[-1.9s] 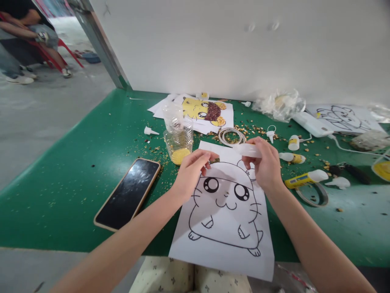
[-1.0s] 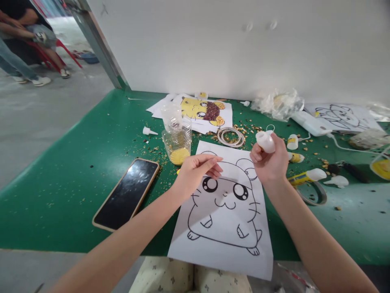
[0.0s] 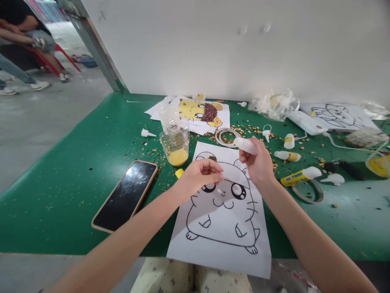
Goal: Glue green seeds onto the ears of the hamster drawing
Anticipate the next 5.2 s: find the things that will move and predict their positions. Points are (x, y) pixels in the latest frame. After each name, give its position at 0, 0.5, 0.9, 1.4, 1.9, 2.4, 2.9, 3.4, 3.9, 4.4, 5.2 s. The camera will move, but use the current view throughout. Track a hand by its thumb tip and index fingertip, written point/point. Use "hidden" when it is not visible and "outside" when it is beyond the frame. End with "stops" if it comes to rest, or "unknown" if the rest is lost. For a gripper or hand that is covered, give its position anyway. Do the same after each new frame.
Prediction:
left hand: (225, 176)/(222, 172) (223, 168)/(224, 173) (223, 167)/(219, 176) (224, 175)/(224, 170) (223, 171)/(224, 173) (224, 176)/(225, 170) (222, 170)/(220, 172) (223, 175)/(220, 171) (220, 171)/(222, 163) (222, 171)/(221, 164) (221, 169)/(220, 168)

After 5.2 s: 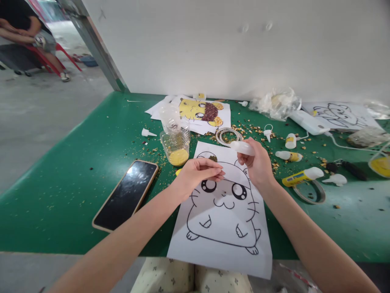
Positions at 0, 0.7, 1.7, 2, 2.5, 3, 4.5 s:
left hand: (222, 169)/(221, 169) (219, 169)/(222, 162) (219, 167)/(221, 165) (219, 168)/(220, 166) (219, 169)/(219, 167) (219, 171)/(220, 159) (221, 173)/(220, 162)

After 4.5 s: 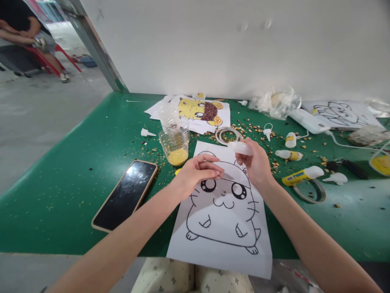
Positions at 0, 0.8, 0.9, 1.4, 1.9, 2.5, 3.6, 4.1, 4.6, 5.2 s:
small translucent white glue bottle: (240, 147) (240, 147) (240, 147) (240, 148) (240, 148) (240, 148) (239, 148) (239, 148) (239, 148) (242, 135)
left hand: (220, 173)/(219, 162) (219, 168)/(215, 163) (218, 167)/(215, 162) (218, 172)/(212, 164) (217, 170)/(214, 162) (219, 168)/(215, 160) (217, 168)/(215, 160) (218, 168)/(214, 163) (218, 163)/(217, 159) (223, 175)/(221, 164)
right hand: (246, 139)/(240, 146) (246, 139)/(240, 146) (246, 139)/(240, 146) (246, 139)/(240, 146) (246, 139)/(240, 146) (245, 139)/(240, 147) (246, 139)/(240, 146) (246, 139)/(240, 147) (245, 140)/(239, 148) (242, 141)/(249, 144)

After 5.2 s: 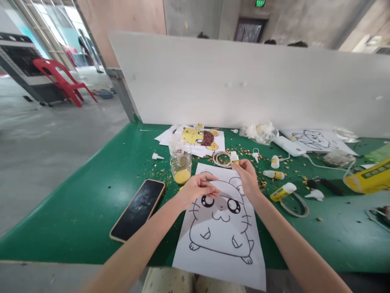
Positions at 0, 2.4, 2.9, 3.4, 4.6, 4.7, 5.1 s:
small translucent white glue bottle: (235, 158) (256, 166) stops

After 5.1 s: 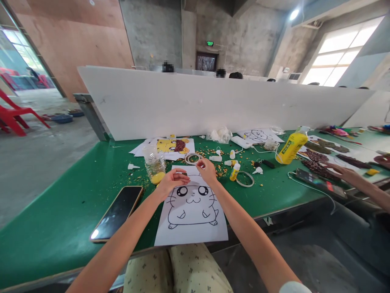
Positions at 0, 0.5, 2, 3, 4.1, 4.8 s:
left hand: (187, 182)/(186, 173) (185, 185)/(186, 175) (185, 182)/(184, 172) (178, 168)/(178, 177) (185, 181)/(191, 173) (187, 185)/(193, 175)
right hand: (198, 166)/(197, 166) (198, 167)/(196, 167) (182, 183)/(180, 181) (204, 165)/(200, 163) (190, 172)/(186, 173) (192, 172)/(189, 174)

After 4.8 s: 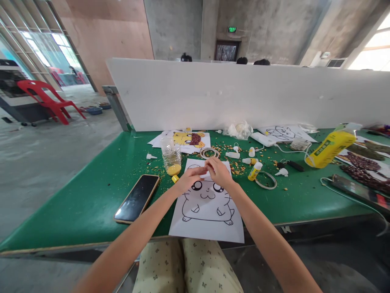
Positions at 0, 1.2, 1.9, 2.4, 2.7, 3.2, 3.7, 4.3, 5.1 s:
yellow glue stick: (255, 171) (255, 171) (255, 171) (245, 168) (227, 173) (230, 192) (255, 157) (220, 171) (223, 174)
hamster line drawing sheet: (206, 198) (206, 198) (206, 198) (205, 203) (202, 206) (202, 206) (202, 206) (204, 216) (204, 215)
left hand: (202, 178)/(209, 169) (202, 174)/(208, 165) (202, 167)/(200, 174) (220, 205)/(223, 193) (225, 171)/(228, 169) (236, 192)/(238, 187) (215, 179)/(215, 167) (212, 201)/(217, 191) (211, 201)/(217, 191)
right hand: (208, 166)/(205, 168) (211, 161)/(207, 163) (266, 171)/(269, 168) (243, 168)/(242, 164) (224, 176)/(230, 169) (226, 207)/(226, 176) (249, 156)/(248, 155) (216, 161)/(220, 177) (220, 163)/(224, 176)

